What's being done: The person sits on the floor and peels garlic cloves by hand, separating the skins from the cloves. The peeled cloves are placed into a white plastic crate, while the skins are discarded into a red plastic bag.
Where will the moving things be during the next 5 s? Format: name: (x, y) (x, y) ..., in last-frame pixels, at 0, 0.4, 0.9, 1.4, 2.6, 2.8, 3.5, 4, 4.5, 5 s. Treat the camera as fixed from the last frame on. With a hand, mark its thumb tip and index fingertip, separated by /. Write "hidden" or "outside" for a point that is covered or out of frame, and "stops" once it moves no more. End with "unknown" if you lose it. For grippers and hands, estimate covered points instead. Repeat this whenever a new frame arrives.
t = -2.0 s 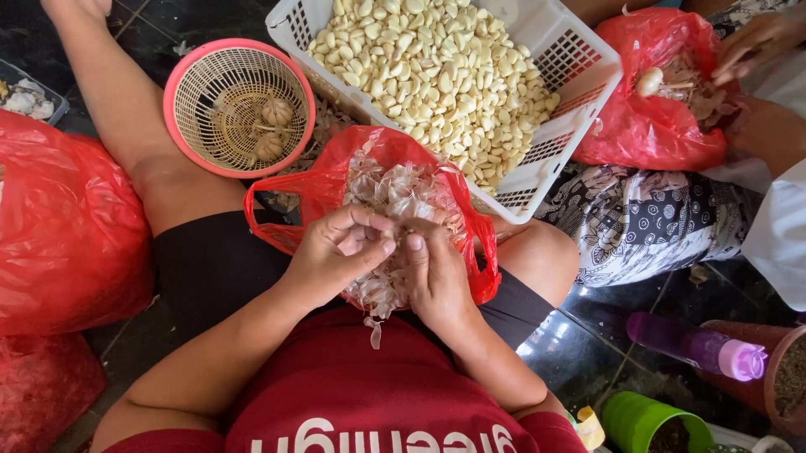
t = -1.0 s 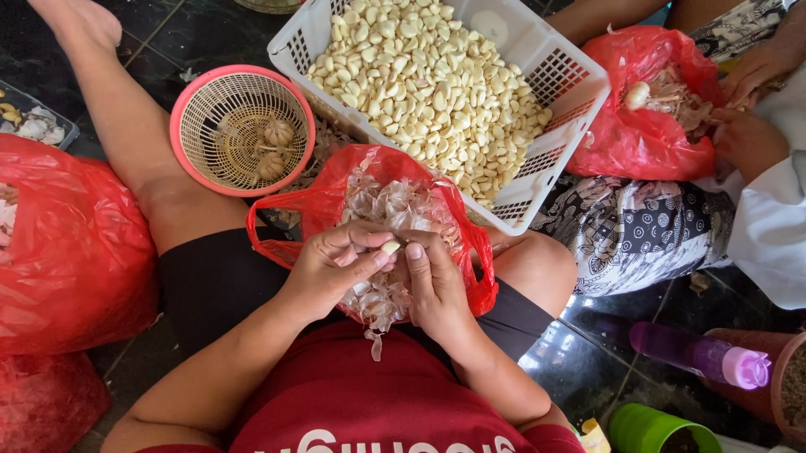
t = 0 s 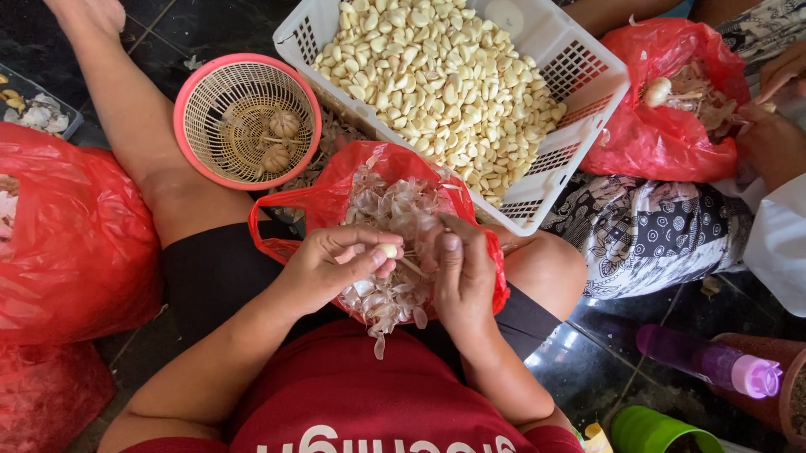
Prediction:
garlic bulb: (275, 157) (330, 132) (363, 116) (392, 106) (435, 218) (427, 224) (402, 241) hidden hidden hidden
small blue-handled knife: hidden hidden (537, 238) (530, 218) (493, 255) (494, 257) (461, 265) (470, 239) (465, 223) (468, 219)
left hand: (387, 263)/(402, 244) (455, 44)/outside (374, 131)/(365, 109) (379, 80)/(413, 84) (450, 174)/(456, 208) (449, 229)/(431, 228) (431, 241)/(448, 187) (426, 234)/(438, 190) (435, 225)/(438, 187) (445, 228)/(427, 206)
right hand: (449, 241)/(436, 215) (498, 245)/(488, 224) (557, 227)/(539, 224) (523, 231)/(518, 203) (498, 228)/(474, 196) (488, 222)/(492, 191) (442, 229)/(432, 223) (444, 230)/(438, 234) (478, 239)/(460, 183) (474, 228)/(447, 200)

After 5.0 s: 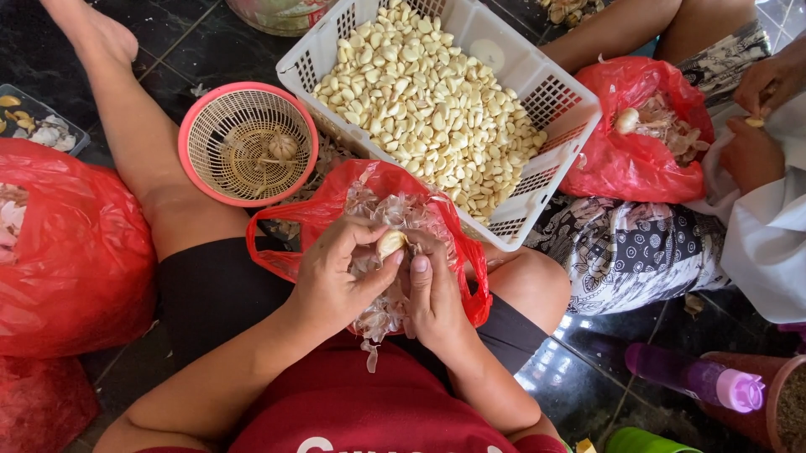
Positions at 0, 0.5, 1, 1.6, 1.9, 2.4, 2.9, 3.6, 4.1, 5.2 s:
cream garlic clove: hidden hidden hidden hidden hidden hidden hidden (382, 244) (381, 240) (358, 148)
left hand: (399, 256)/(382, 235) (407, 259)/(399, 247) (396, 255)/(405, 238) (391, 249)/(403, 232) (402, 277)/(405, 202) (397, 271)/(410, 218) (392, 268)/(383, 226) (388, 265)/(388, 226) (380, 261)/(383, 209) (362, 165)/(378, 132)
right hand: (425, 256)/(403, 229) (429, 248)/(415, 235) (446, 239)/(418, 252) (457, 238)/(434, 231) (414, 265)/(410, 232) (444, 242)/(430, 249) (411, 272)/(408, 227) (406, 266)/(407, 221) (419, 258)/(415, 214) (423, 253)/(413, 221)

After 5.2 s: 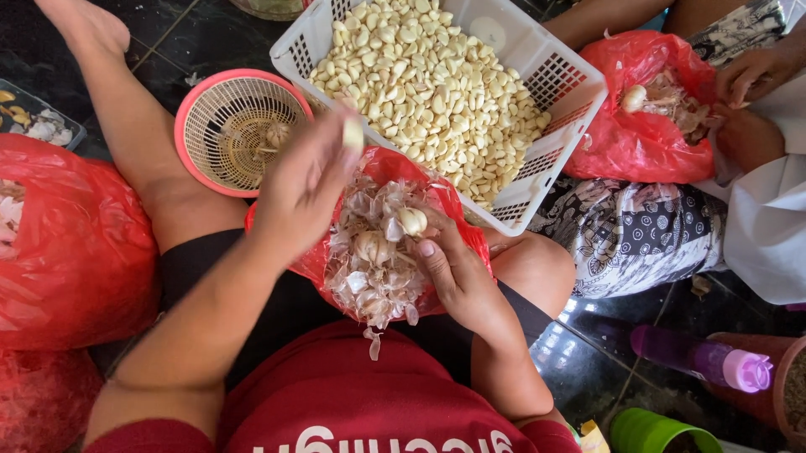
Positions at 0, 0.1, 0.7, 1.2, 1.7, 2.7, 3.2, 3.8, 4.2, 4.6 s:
cream garlic clove: (353, 133) (352, 75) hidden hidden hidden hidden hidden hidden hidden hidden
plump garlic clove: (412, 221) (416, 219) (400, 224) (404, 234) (406, 237) (398, 261) (403, 241) stops
left hand: (358, 151)/(372, 116) (381, 108)/outside (378, 214)/(400, 199) (388, 229)/(398, 217) (400, 239)/(400, 220) (390, 254)/(400, 247) (398, 241)/(399, 225) (400, 237)/(410, 223) (403, 250)/(415, 217) (408, 246)/(394, 220)
right hand: (423, 240)/(413, 207) (424, 245)/(420, 206) (434, 258)/(421, 214) (448, 258)/(416, 226) (449, 259)/(421, 228) (443, 249)/(409, 246) (440, 254)/(412, 232) (440, 246)/(412, 240) (436, 242)/(409, 240) (424, 252)/(406, 221)

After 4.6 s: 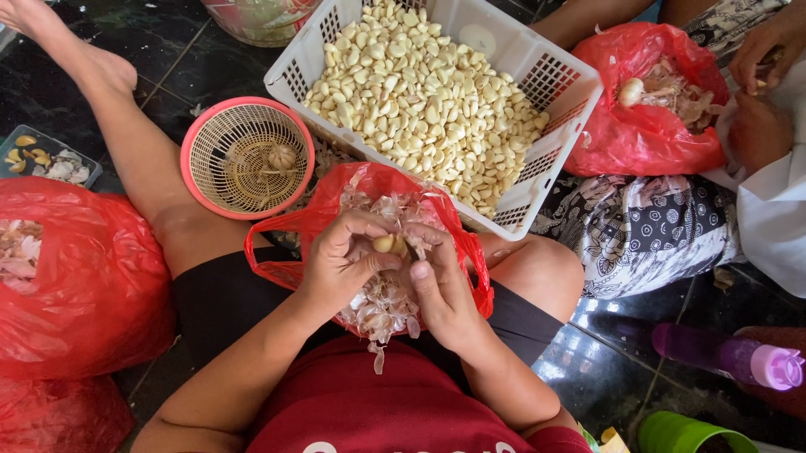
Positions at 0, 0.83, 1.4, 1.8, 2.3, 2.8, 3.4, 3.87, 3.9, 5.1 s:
yellowish garlic clove: (384, 243) (369, 236) (386, 254) (390, 252) (392, 252) (380, 249) (377, 255) (382, 254) (382, 253) (387, 247)
left hand: (404, 257)/(389, 232) (373, 247)/(377, 231) (394, 262)/(380, 252) (390, 259)/(396, 242) (392, 273)/(404, 241) (395, 267)/(393, 228) (385, 267)/(387, 238) (391, 273)/(393, 241) (391, 272)/(392, 240) (387, 257)/(390, 240)
right hand: (418, 262)/(400, 233) (402, 260)/(395, 227) (414, 260)/(392, 239) (428, 250)/(398, 246) (414, 259)/(404, 249) (407, 261)/(392, 249) (395, 278)/(381, 254) (410, 260)/(395, 244) (411, 260)/(397, 244) (406, 247)/(393, 230)

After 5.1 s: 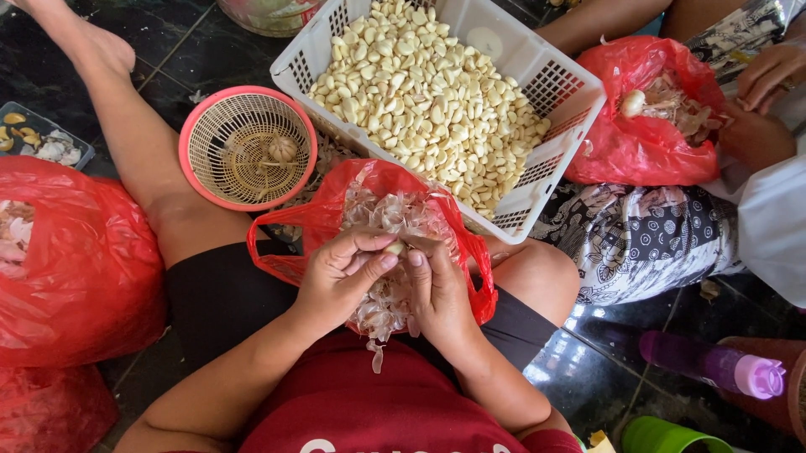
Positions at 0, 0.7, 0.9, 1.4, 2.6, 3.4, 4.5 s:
plump garlic clove: hidden hidden hidden hidden (385, 236) (394, 254) (384, 242)
left hand: (393, 260)/(396, 242) (385, 260)/(388, 221) (386, 256)/(388, 214) (363, 259)/(378, 213) (376, 247)/(381, 228) (391, 257)/(394, 245) (390, 261)/(385, 222)
right hand: (414, 250)/(401, 233) (397, 261)/(389, 245) (399, 259)/(393, 241) (446, 243)/(432, 224) (445, 247)/(422, 247) (427, 268)/(405, 248) (427, 255)/(422, 244)

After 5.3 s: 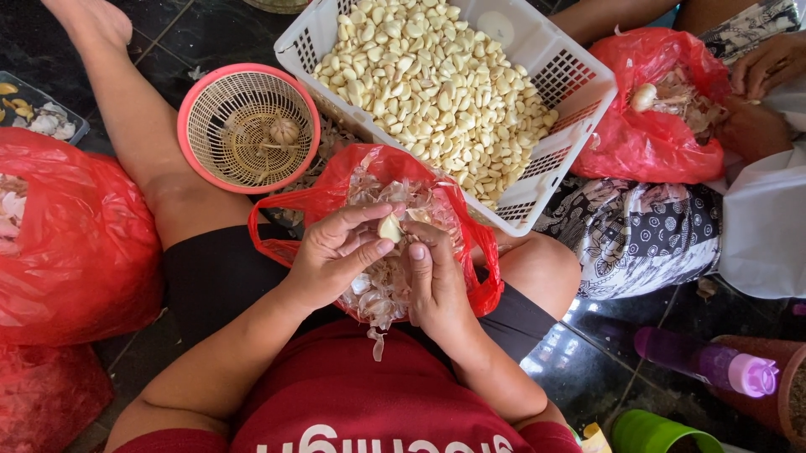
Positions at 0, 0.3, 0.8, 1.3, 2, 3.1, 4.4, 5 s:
garlic bulb: hidden hidden hidden hidden hidden (353, 225) (365, 227) (380, 235)
small blue-handled knife: hidden hidden hidden hidden hidden hidden (416, 255) (426, 240)
plump garlic clove: (390, 229) (388, 225) (390, 228) (394, 237) (388, 235) (416, 274) hidden hidden
left hand: (391, 247)/(394, 209) (400, 247)/(391, 218) (391, 248)/(397, 224) (387, 254)/(395, 230) (389, 248)/(401, 219) (405, 280)/(425, 247) (358, 233)/(366, 211) (362, 239)/(378, 216)
right hand: (421, 248)/(407, 224) (410, 247)/(405, 220) (440, 236)/(420, 212) (423, 239)/(404, 227) (412, 246)/(403, 225) (445, 238)/(431, 213) (373, 265)/(402, 215) (409, 251)/(392, 227)

